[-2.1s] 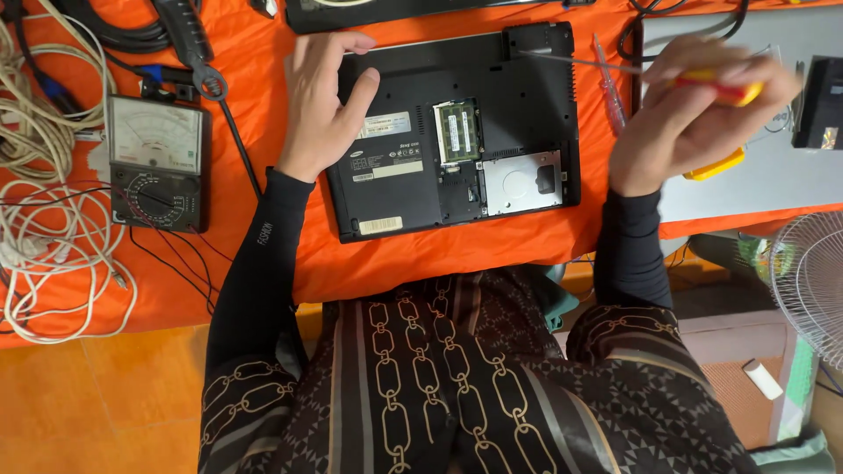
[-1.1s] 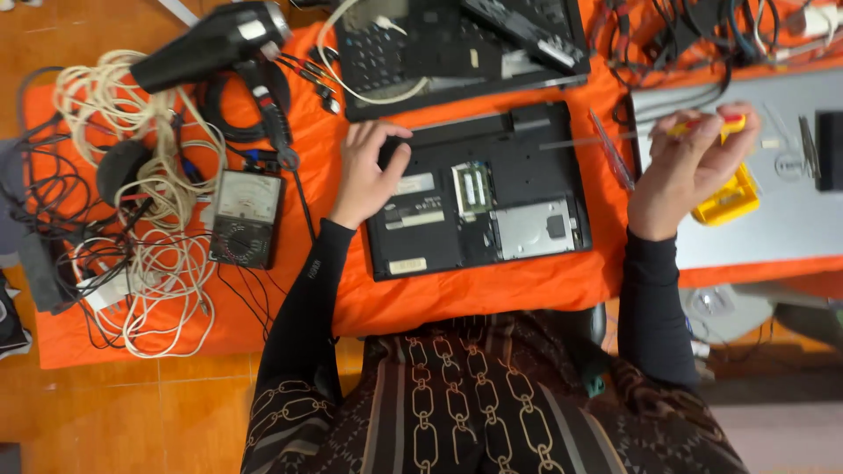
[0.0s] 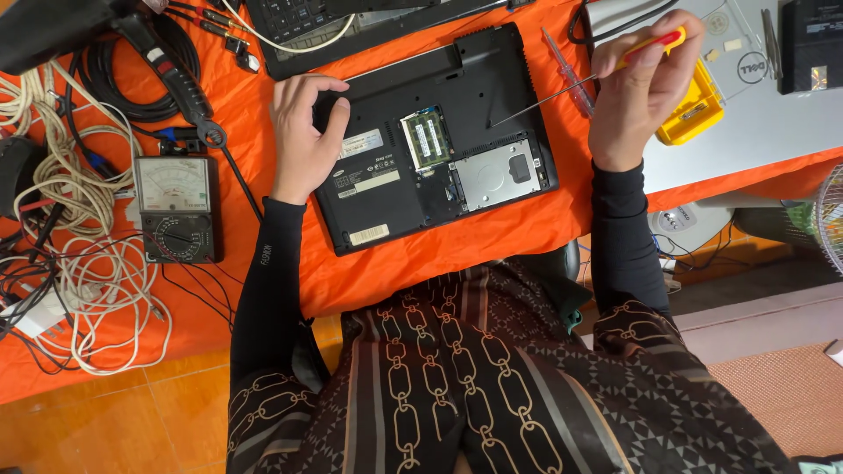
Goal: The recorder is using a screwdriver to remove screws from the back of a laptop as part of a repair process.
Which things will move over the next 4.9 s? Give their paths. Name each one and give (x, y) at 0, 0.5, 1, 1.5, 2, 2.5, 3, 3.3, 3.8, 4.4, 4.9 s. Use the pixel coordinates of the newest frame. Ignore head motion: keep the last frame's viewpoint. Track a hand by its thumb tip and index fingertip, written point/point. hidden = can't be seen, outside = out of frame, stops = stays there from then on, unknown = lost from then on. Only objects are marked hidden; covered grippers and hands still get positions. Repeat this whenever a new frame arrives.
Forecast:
yellow and red screwdriver: (601, 74) (611, 73) (615, 72) (609, 69) (600, 47) (592, 7) (563, 44) (561, 56) (559, 57) (563, 47) (547, 47)
right hand: (652, 47)/(651, 41) (672, 45)/(674, 38) (679, 45)/(680, 41) (678, 41)/(674, 34) (671, 16)/(670, 9) outside (619, 6)/outside (610, 22)/(613, 13) (601, 32)/(605, 20) (606, 22)/(612, 14) (593, 16)/(597, 12)

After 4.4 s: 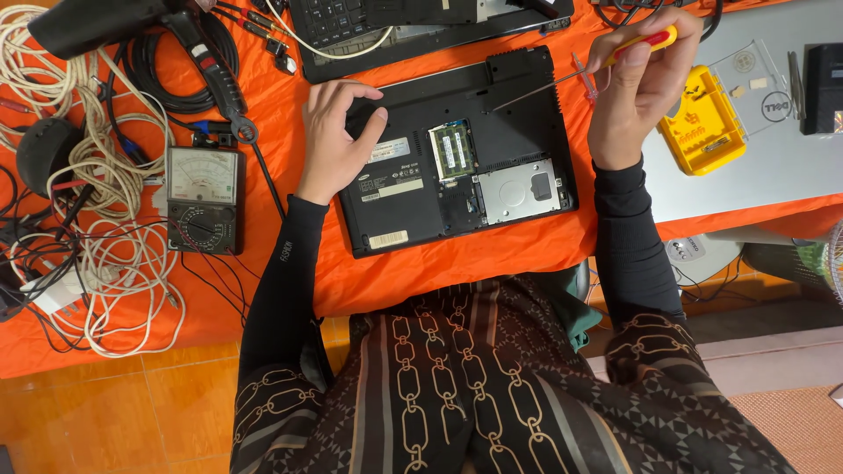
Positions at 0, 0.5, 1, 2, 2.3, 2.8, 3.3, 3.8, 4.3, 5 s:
yellow and red screwdriver: (591, 68) (576, 68) (556, 68) (552, 71) (548, 72) (551, 71) (552, 68) (552, 70) (547, 72) (546, 73)
right hand: (637, 48)/(642, 40) (624, 41)/(627, 38) (601, 45)/(605, 39) (602, 48)/(606, 41) (594, 49)/(600, 43) stops

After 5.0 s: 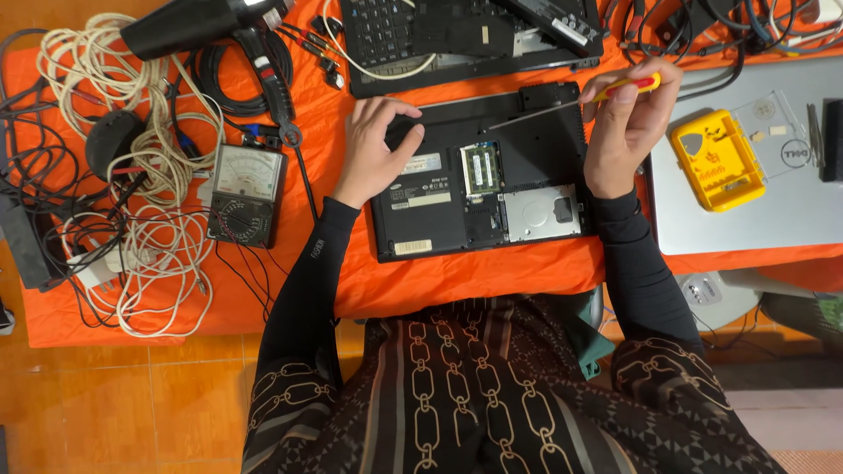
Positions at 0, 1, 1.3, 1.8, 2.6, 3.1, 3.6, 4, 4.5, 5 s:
yellow and red screwdriver: (577, 103) (569, 105) (565, 106) (517, 92) (504, 79) (484, 84) (487, 82) (482, 83) (489, 90) (488, 95)
left hand: (418, 131)/(415, 120) (418, 129)/(415, 117) (418, 130)/(414, 118) (419, 132)/(416, 118) (451, 156)/(458, 129) (460, 158)/(452, 149) (466, 148)/(460, 126) (465, 147)/(463, 131) (462, 148)/(464, 136) (462, 148)/(464, 141)
right hand: (626, 85)/(630, 81) (612, 87)/(617, 84) (608, 89)/(615, 86) (512, 86)/(521, 58) (498, 82)/(508, 57) (482, 87)/(484, 66) (482, 97)/(485, 68) (486, 70)/(475, 43) (490, 82)/(490, 60) (480, 87)/(489, 64)

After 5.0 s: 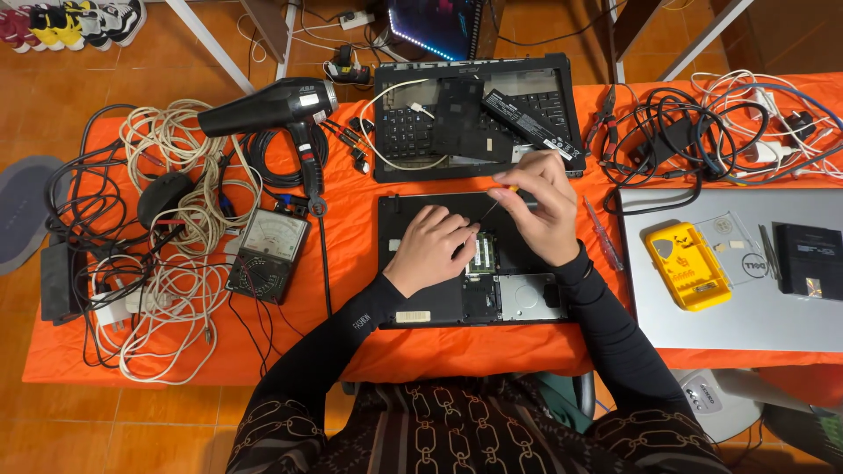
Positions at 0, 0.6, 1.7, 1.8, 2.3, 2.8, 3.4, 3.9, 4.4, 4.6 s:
right hand: (493, 191)/(501, 175) (503, 188)/(497, 170) (494, 198)/(498, 185) (492, 199)/(496, 186) (492, 196)/(500, 180) (506, 195)/(512, 184) (489, 219)/(504, 209) (496, 205)/(506, 186) (504, 216)/(513, 200) (502, 205)/(510, 189)

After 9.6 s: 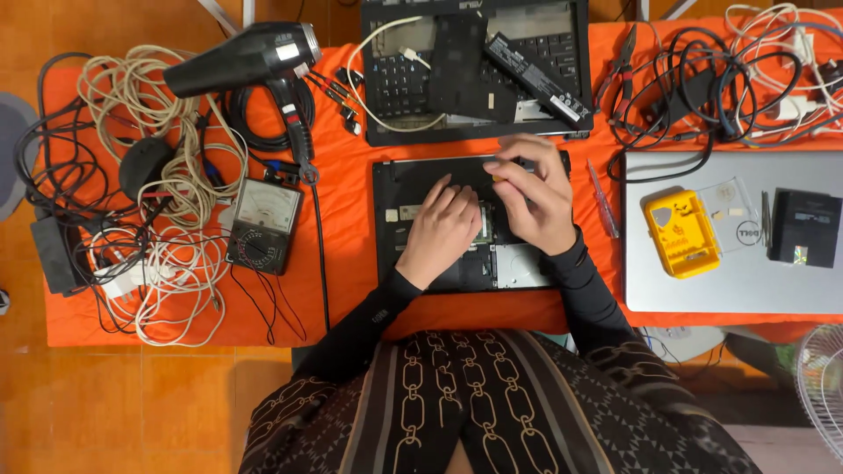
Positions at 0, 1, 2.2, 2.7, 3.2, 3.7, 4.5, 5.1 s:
left hand: (475, 211)/(471, 195) (478, 219)/(476, 201) (490, 228)/(482, 196) stops
right hand: (490, 181)/(492, 166) (503, 174)/(498, 160) (478, 181)/(480, 169) (488, 177)/(501, 167) (493, 192)/(497, 176) (496, 189)/(494, 172) (498, 181)/(503, 177) (503, 185)/(508, 177)

